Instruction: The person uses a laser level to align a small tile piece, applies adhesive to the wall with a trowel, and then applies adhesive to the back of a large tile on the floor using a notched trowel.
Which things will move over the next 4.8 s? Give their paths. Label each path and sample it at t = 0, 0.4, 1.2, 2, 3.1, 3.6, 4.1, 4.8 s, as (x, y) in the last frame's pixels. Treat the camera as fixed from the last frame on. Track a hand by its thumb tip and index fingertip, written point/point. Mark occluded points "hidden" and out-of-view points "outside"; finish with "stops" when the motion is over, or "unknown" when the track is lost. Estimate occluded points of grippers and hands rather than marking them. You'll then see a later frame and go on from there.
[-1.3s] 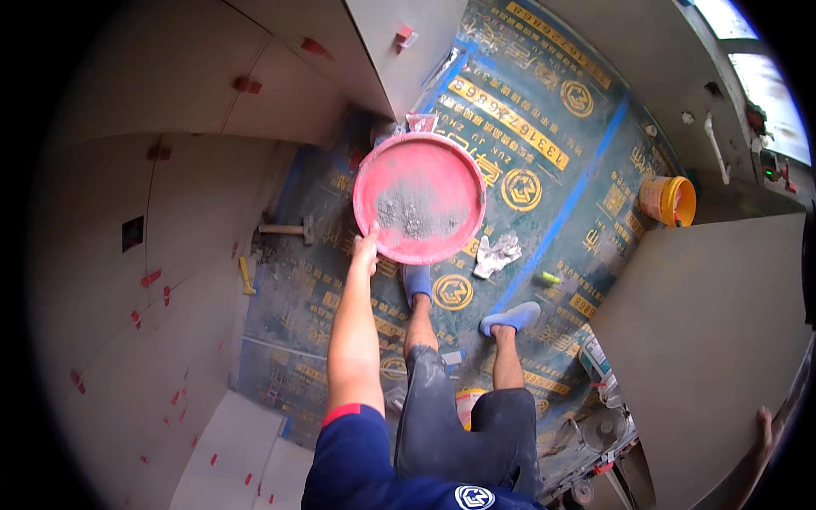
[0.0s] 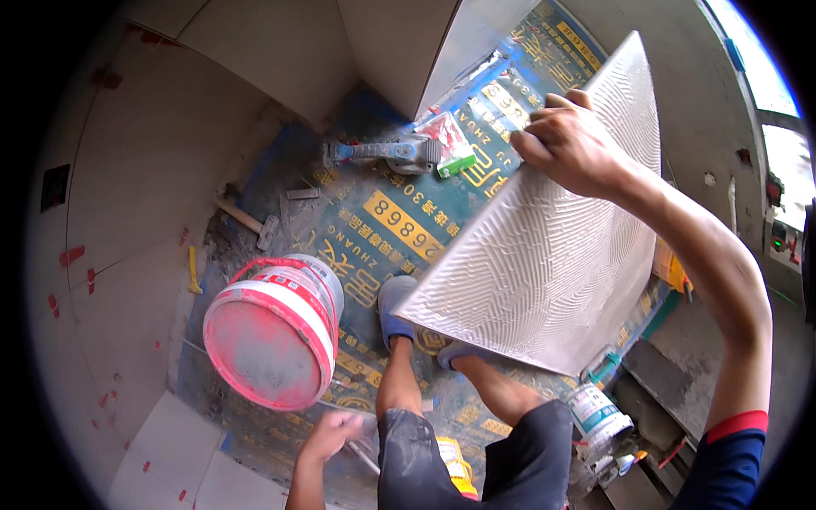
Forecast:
large beige rectangular tile: (561, 242) (507, 216) (506, 209) (543, 236) (564, 270) (585, 288) stops
blue and gray handheld power tool: (383, 153) (372, 156) (356, 167) stops
left hand: (352, 402)/(361, 408) (383, 163)/(382, 138) (424, 164)/(414, 163) (394, 149)/(390, 156) (389, 157)/(376, 151) (452, 211)/(445, 191) (560, 266)/(554, 252) (558, 280)/(556, 277)
right hand: (524, 136)/(544, 153) (453, 125)/(470, 133) (449, 131)/(462, 131) (558, 347)/(548, 349) (525, 347)/(513, 339) (483, 348)/(478, 340) (571, 302)/(572, 287) (568, 296)/(570, 275)

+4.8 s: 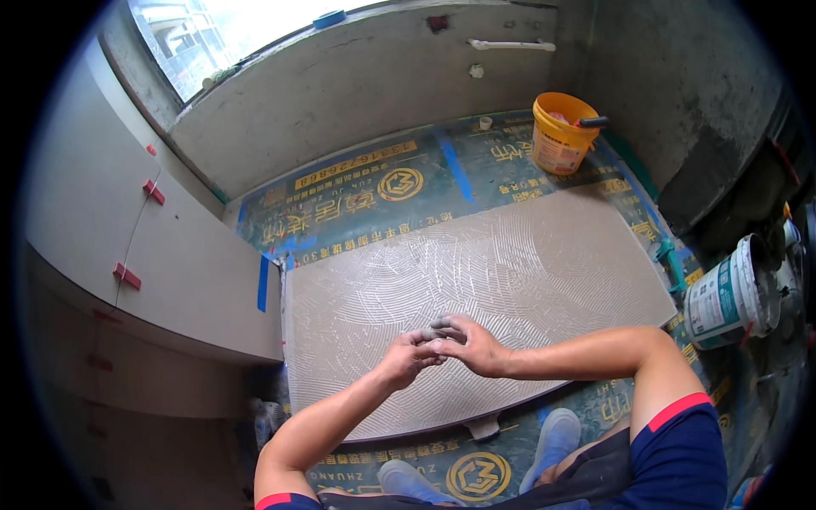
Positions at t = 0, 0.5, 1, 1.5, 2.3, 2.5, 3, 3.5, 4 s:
left hand: (439, 342)/(442, 340) (435, 358)/(445, 346) (426, 359)/(431, 355) (446, 400)/(447, 407) (437, 372)/(444, 367) (439, 370)/(444, 368) (429, 366)/(441, 357) (432, 348)/(436, 344) (422, 378)/(424, 379)
right hand: (435, 349)/(433, 327) (446, 406)/(421, 362) (453, 422)/(420, 398) (464, 430)/(447, 427) (461, 426)/(457, 422) (459, 426)/(452, 424) (451, 415)/(443, 416) (449, 408)/(441, 408) (458, 432)/(439, 423)

